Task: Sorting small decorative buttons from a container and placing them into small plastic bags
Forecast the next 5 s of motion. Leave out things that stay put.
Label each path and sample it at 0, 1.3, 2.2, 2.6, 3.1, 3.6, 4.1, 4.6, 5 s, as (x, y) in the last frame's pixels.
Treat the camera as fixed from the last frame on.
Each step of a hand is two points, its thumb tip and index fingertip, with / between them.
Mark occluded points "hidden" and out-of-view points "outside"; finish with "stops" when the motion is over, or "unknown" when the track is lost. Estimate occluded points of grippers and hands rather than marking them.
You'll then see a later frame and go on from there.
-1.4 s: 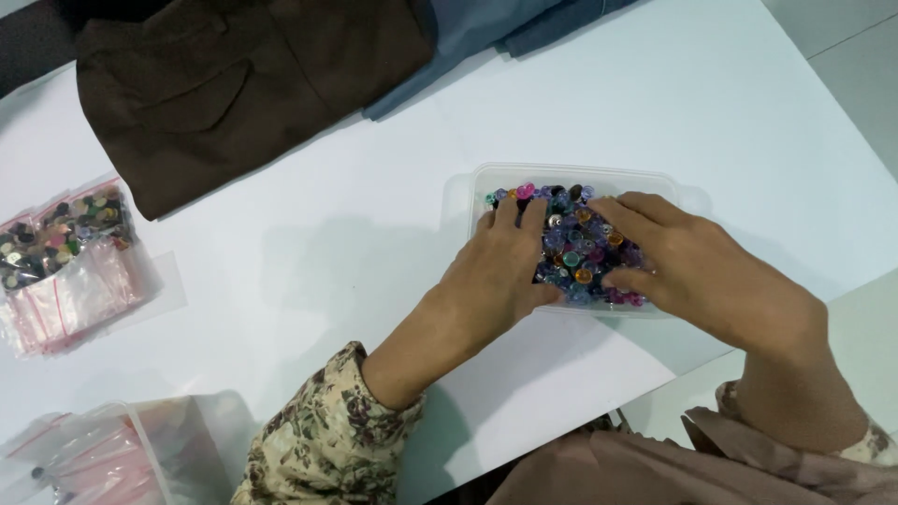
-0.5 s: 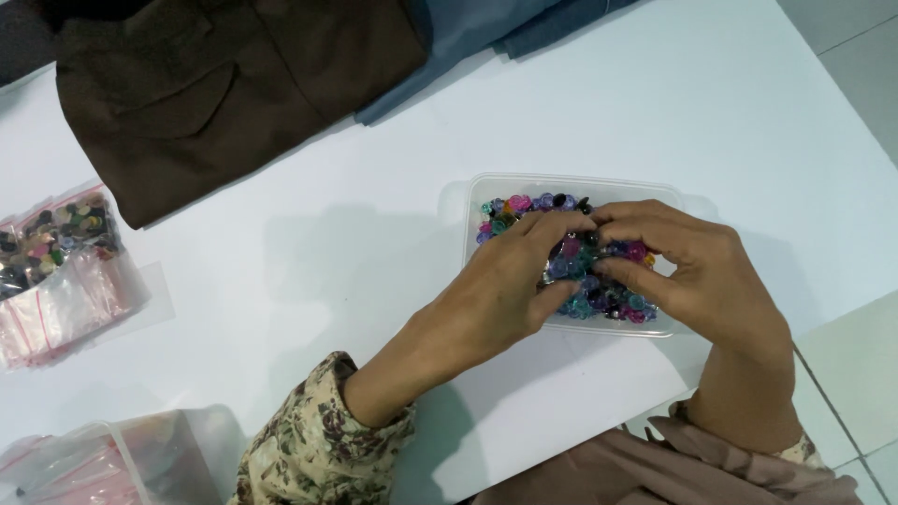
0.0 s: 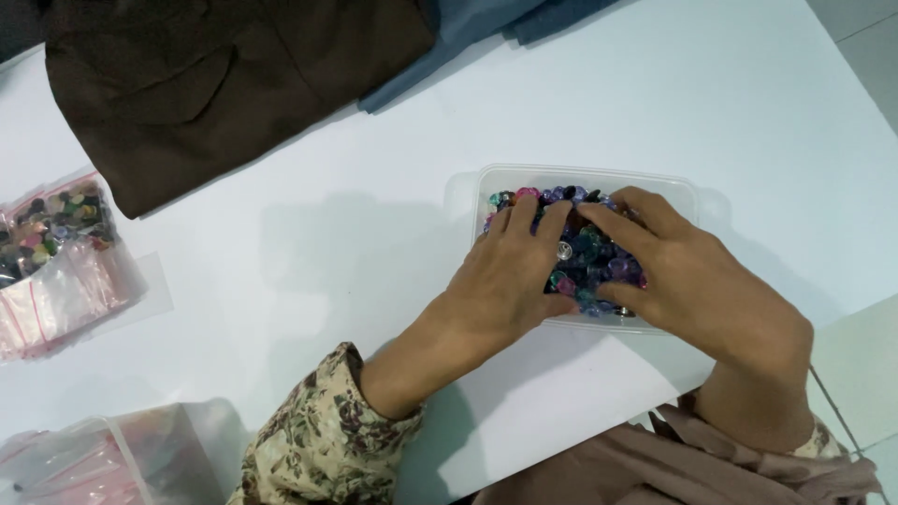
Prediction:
round metal button: hidden hidden hidden hidden (418, 287) (471, 276) (466, 276) (390, 281) hidden
round metal button: hidden hidden hidden hidden hidden hidden (501, 248) (429, 275) hidden
left hand: (575, 313)/(566, 203) (511, 228)/(536, 215) (481, 237)/(492, 250) (486, 240)/(487, 257) (404, 284)/(399, 285) (455, 272)/(451, 275) (445, 276)/(443, 278) (362, 281)/(360, 287) (346, 263)/(355, 271)
right hand: (604, 295)/(584, 205) (604, 235)/(576, 217) (551, 222)/(538, 205) (538, 241)/(515, 217) (459, 282)/(430, 266) (504, 252)/(493, 226) (505, 240)/(507, 238) (428, 269)/(430, 260) (379, 287)/(402, 288)

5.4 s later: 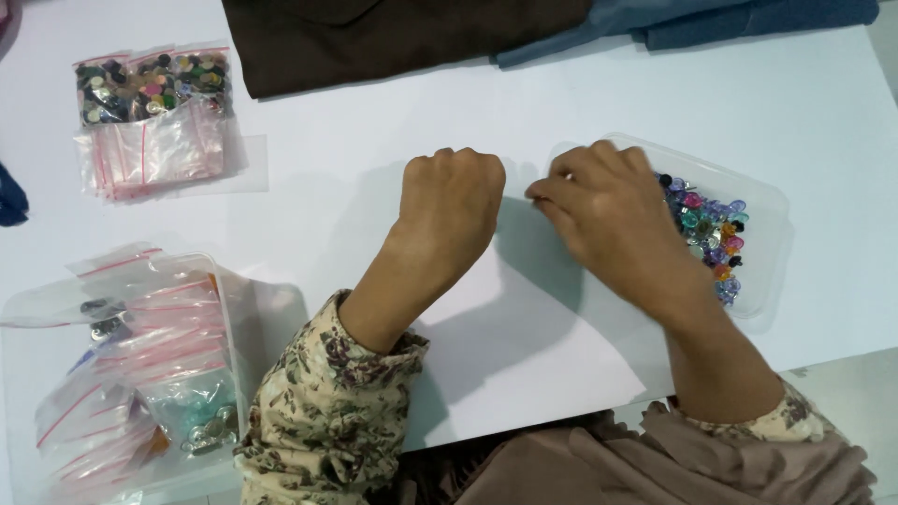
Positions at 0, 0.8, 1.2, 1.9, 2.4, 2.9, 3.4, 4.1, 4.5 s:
round metal button: hidden hidden hidden (591, 191) (522, 226) (468, 252) hidden hidden hidden
round metal button: hidden hidden hidden (583, 207) (546, 223) (513, 237) (483, 249) hidden hidden
left hand: (455, 187)/(466, 212) (583, 179)/(581, 206) (599, 194)/(596, 200) (583, 188)/(581, 202) (467, 242)/(469, 248) (446, 223)/(453, 220) (459, 213)/(465, 212) (581, 192)/(592, 177) (594, 188)/(584, 184)
right hand: (537, 196)/(542, 195) (642, 198)/(641, 195) (641, 185)/(640, 179) (600, 213)/(603, 203) (479, 275)/(484, 271) (486, 254)/(485, 252) (495, 251)/(488, 246) (631, 198)/(628, 203) (614, 188)/(607, 183)

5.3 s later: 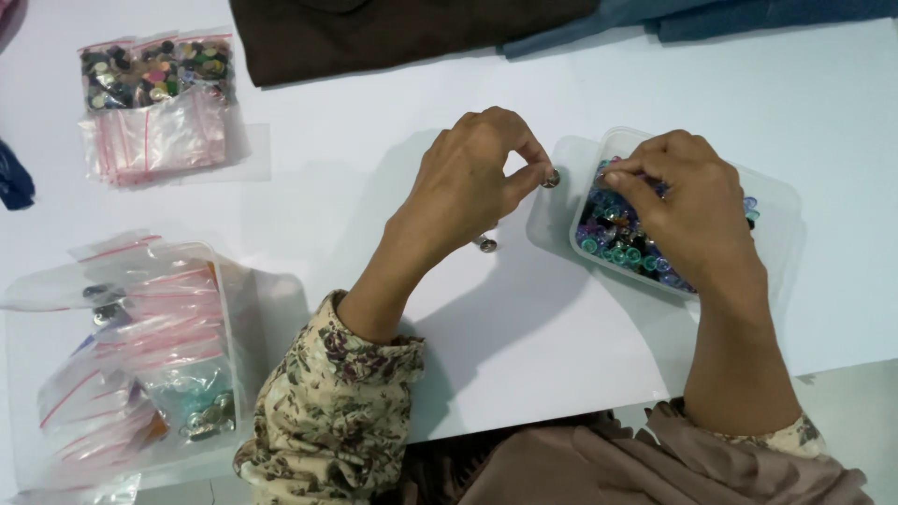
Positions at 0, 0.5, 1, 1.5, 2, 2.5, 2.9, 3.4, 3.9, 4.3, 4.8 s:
round metal button: (550, 178) (466, 198) (460, 195) stops
round metal button: hidden hidden hidden hidden hidden hidden hidden hidden hidden (682, 206) (594, 186)
left hand: (537, 176)/(535, 169) (446, 175)/(452, 185) (455, 168)/(460, 178) (605, 210)/(611, 200) (599, 212)/(623, 216) (616, 205)/(639, 199) (623, 206)/(630, 211) (634, 202)/(631, 211) (627, 208)/(641, 223) (655, 210)/(654, 209) (582, 182)/(562, 188)
right hand: (616, 170)/(614, 173) (492, 179)/(501, 187) (493, 183)/(499, 182) (647, 183)/(652, 147) (687, 241)/(676, 205) (726, 232)/(725, 210) (681, 239)/(674, 233) (680, 237)/(666, 225) (687, 226)/(671, 216) (685, 213)/(679, 199) (602, 206)/(602, 196)

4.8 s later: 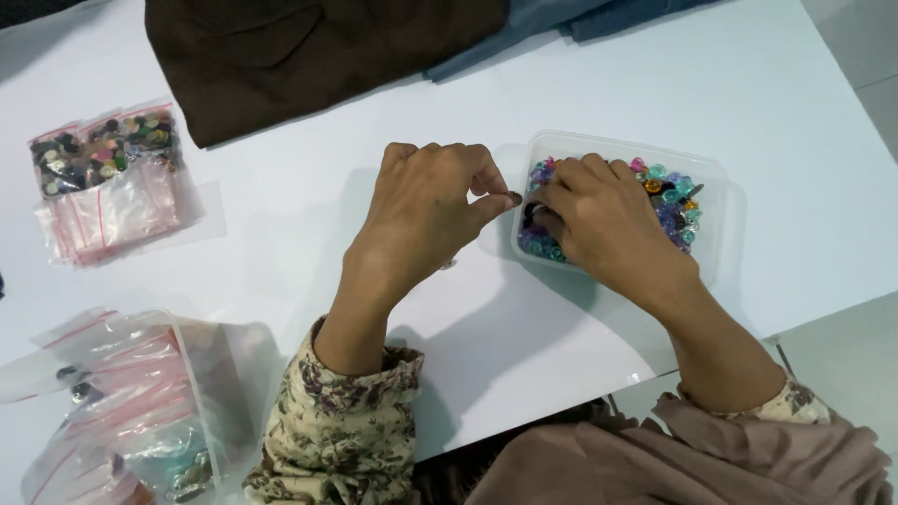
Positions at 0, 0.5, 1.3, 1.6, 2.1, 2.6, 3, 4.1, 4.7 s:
round metal button: (514, 199) (415, 200) (413, 194) (412, 192) (409, 195) stops
round metal button: hidden hidden hidden hidden hidden hidden hidden (545, 200) (491, 228)
left hand: (508, 195)/(492, 204) (412, 195)/(403, 206) (381, 190)/(391, 189) (383, 191)/(390, 184) (465, 168)/(470, 156) (524, 241)/(529, 239) (523, 236)/(533, 222) (530, 208)/(536, 197) (523, 199)/(529, 185)
right hand: (543, 210)/(543, 200) (478, 199)/(477, 189) (438, 183)/(413, 181) (441, 182)/(412, 178) (483, 149)/(466, 138) (553, 202)/(545, 187) (581, 195)/(584, 190) (572, 207)/(566, 195) (571, 179)/(574, 171)

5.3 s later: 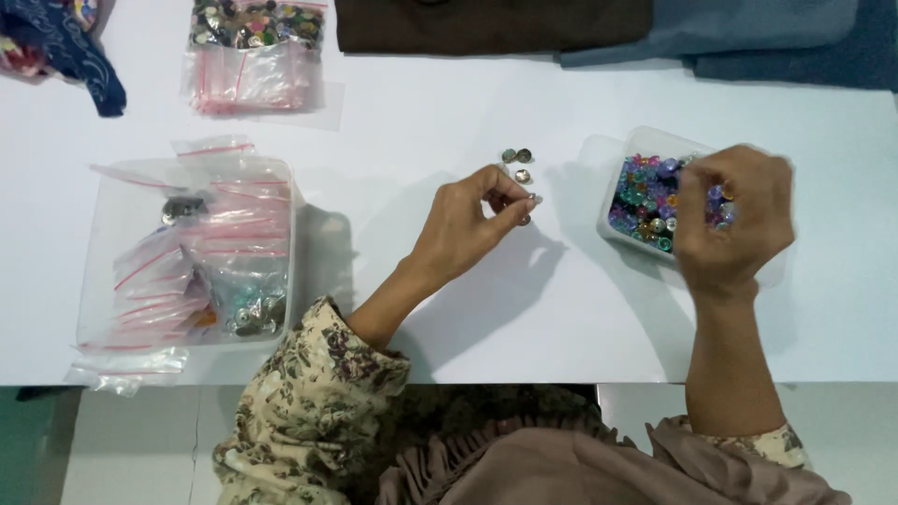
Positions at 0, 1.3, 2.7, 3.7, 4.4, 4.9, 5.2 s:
small clear zip bag: (314, 105) (314, 105) (314, 105) (376, 154) (484, 205) (507, 233) (506, 235)
round metal button: (535, 199) (502, 241) (506, 241) (506, 241) hidden hidden hidden
left hand: (531, 204)/(522, 206) (493, 228)/(491, 213) (462, 188)/(464, 182) (416, 177)/(434, 185) (457, 192)/(480, 181) (497, 229)/(488, 220) (493, 228)/(486, 223)
right hand: (699, 165)/(700, 173) (530, 243)/(529, 227) (539, 253)/(522, 244) (341, 94)/(348, 110) (473, 255)/(477, 244) (526, 234)/(529, 219) (508, 254)/(514, 231)

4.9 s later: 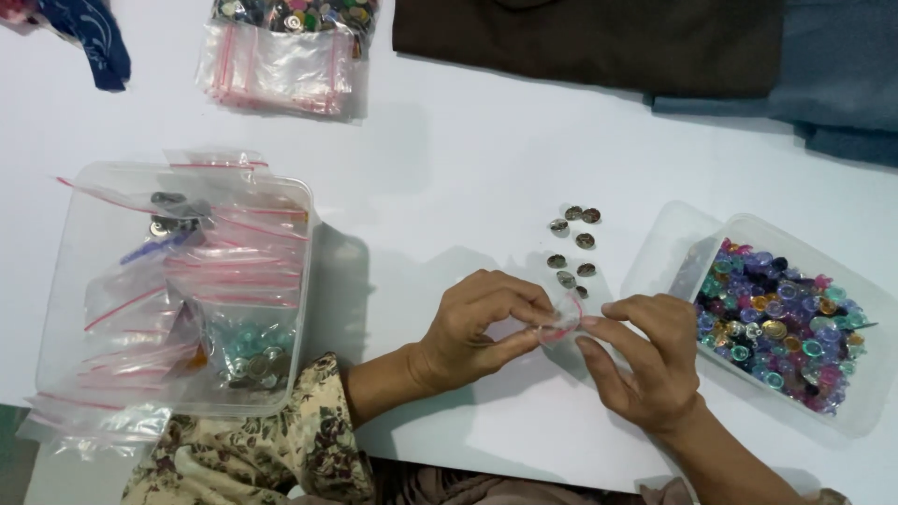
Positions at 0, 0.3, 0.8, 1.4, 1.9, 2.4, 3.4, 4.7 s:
small clear zip bag: (556, 320) (553, 320) (552, 323) (544, 334) (538, 321) (526, 294) stops
left hand: (552, 331)/(545, 321) (546, 322)/(540, 321) (553, 340)/(553, 312) (566, 366)/(578, 293) (566, 366)/(574, 293) (554, 334)/(550, 255) stops
right hand: (584, 339)/(592, 324) (559, 359)/(572, 336) (552, 356)/(564, 352) (564, 371)/(573, 364) (621, 343)/(609, 330) (579, 212)/(580, 188) (580, 297)/(574, 289) (552, 256)/(554, 217)

